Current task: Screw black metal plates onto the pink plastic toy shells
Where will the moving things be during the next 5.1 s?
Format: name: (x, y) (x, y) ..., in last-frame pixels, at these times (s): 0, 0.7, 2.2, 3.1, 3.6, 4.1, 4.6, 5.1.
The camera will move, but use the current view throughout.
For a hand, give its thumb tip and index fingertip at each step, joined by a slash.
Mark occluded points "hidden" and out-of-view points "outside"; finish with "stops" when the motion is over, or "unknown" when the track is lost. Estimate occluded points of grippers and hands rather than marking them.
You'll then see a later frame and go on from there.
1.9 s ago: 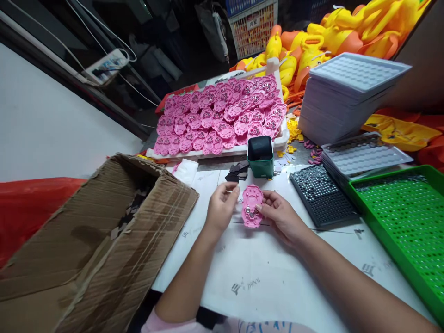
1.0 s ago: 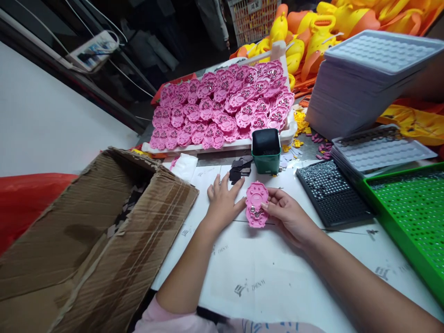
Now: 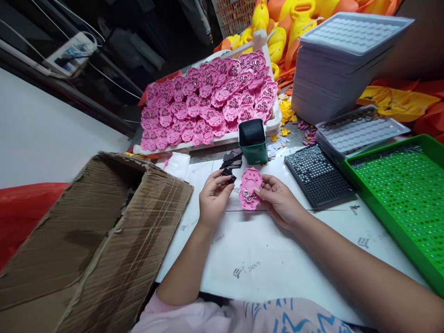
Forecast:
pink plastic toy shell: (250, 189) (250, 189) (245, 187) (241, 191) stops
black metal plate: (228, 175) (235, 181) (246, 197) stops
left hand: (233, 184)/(230, 178) (237, 189)/(231, 189) (244, 191)/(243, 177) (247, 194)/(241, 179) stops
right hand: (253, 189)/(257, 178) (253, 190)/(256, 178) (249, 204)/(248, 192) (249, 206)/(249, 196) stops

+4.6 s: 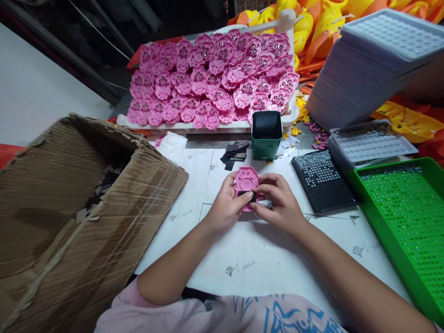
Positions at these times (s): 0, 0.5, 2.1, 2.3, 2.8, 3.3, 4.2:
pink plastic toy shell: (246, 187) (246, 186) (286, 205) (290, 198) (285, 196) stops
black metal plate: (248, 196) (247, 195) (287, 216) (292, 208) (286, 205) stops
left hand: (257, 193)/(247, 174) (257, 192)/(246, 174) (302, 216)/(286, 187) (307, 207)/(290, 183) (299, 205)/(285, 184) stops
right hand: (253, 204)/(252, 194) (253, 202)/(252, 193) outside unknown

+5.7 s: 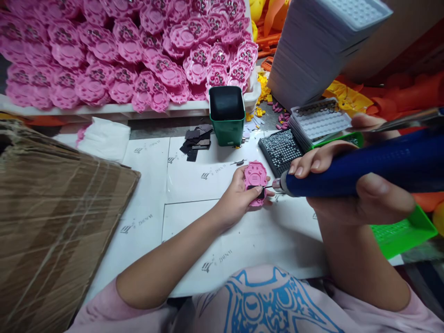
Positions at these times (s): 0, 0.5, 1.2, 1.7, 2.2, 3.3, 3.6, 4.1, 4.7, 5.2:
blue electric screwdriver: (368, 167) (353, 175) (404, 133) (394, 128) (396, 133) (346, 178) (337, 187) (332, 191) (396, 127) (390, 122)
left hand: (266, 188)/(256, 171) (265, 186)/(254, 171) (263, 186)/(255, 165) (257, 176)/(254, 157) (257, 178)/(256, 162) (262, 188)/(255, 161) (261, 186)/(254, 161) (262, 187)/(254, 162) (259, 183)/(256, 165) (246, 168)/(260, 166)
right hand: (360, 183)/(360, 122) (336, 191)/(336, 145) (387, 132)/(396, 105) (353, 129)/(365, 109) (378, 133)/(389, 100) (366, 191)/(360, 130) (337, 205)/(335, 168) (329, 211)/(317, 165) (371, 127)/(383, 90) (348, 129)/(357, 96)

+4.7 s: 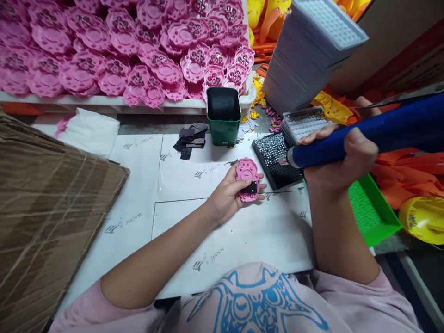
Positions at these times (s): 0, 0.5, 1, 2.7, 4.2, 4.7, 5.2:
pink plastic toy shell: (247, 179) (248, 180) (247, 180) (245, 181) (241, 187) (243, 188) (245, 187)
black metal plate: (250, 188) (248, 187) (247, 188) (246, 189) (244, 195) stops
blue electric screwdriver: (371, 135) (366, 130) (373, 143) hidden (365, 147) (322, 190) (304, 191)
left hand: (253, 182)/(250, 165) (241, 167)/(254, 166) (236, 165)/(262, 174) (239, 167)/(255, 169) (233, 167)/(249, 166) (230, 164)/(254, 168) (232, 164)/(257, 166)
right hand: (351, 133)/(362, 103) (333, 134)/(341, 106) (379, 138)/(379, 104) unknown

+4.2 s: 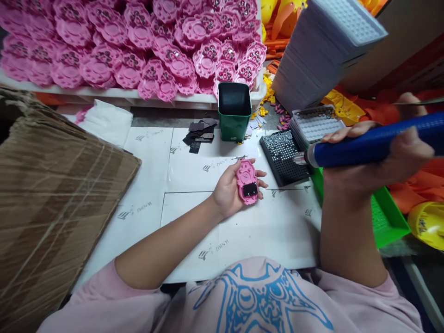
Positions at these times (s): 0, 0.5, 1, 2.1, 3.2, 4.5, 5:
blue electric screwdriver: (378, 144) (334, 182) (315, 183) (307, 185) (302, 189) (389, 184) (400, 210)
left hand: (240, 162)/(256, 162) (237, 159)/(261, 163) (239, 160)/(264, 162) (235, 159)/(259, 161) (235, 160)/(255, 165) (239, 156)/(259, 168) (257, 194)/(252, 162)
right hand: (400, 134)/(403, 101) (398, 200)/(367, 136) (370, 191)/(339, 138) (342, 201)/(318, 165) (323, 209)/(313, 182) (443, 186)/(431, 155) (425, 221)/(410, 167)

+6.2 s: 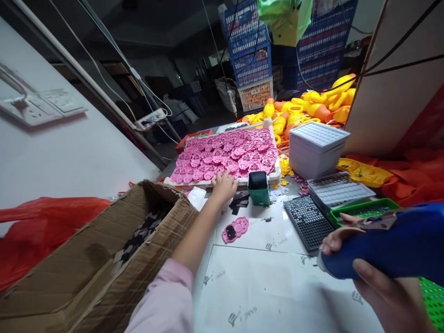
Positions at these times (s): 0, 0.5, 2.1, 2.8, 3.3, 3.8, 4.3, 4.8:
blue electric screwdriver: (388, 248) (393, 249) (388, 247) (392, 250) (417, 246) (411, 252) (363, 163) (349, 170)
black metal plate: hidden hidden hidden (251, 214) (264, 232) (274, 241) (292, 246) (292, 248)
left hand: (238, 181)/(237, 181) (238, 179)/(235, 172) (236, 206)/(241, 203) (244, 211)/(249, 209) (259, 226)/(262, 224) (269, 243)/(277, 243) (289, 249)/(291, 250) (290, 251)/(293, 251)
right hand: (347, 252)/(343, 227) (351, 252)/(346, 231) (351, 250)/(347, 219) (357, 253)/(349, 227) (352, 251)/(341, 237) (364, 259)/(358, 223) (322, 180)/(333, 177) (322, 184)/(328, 181)

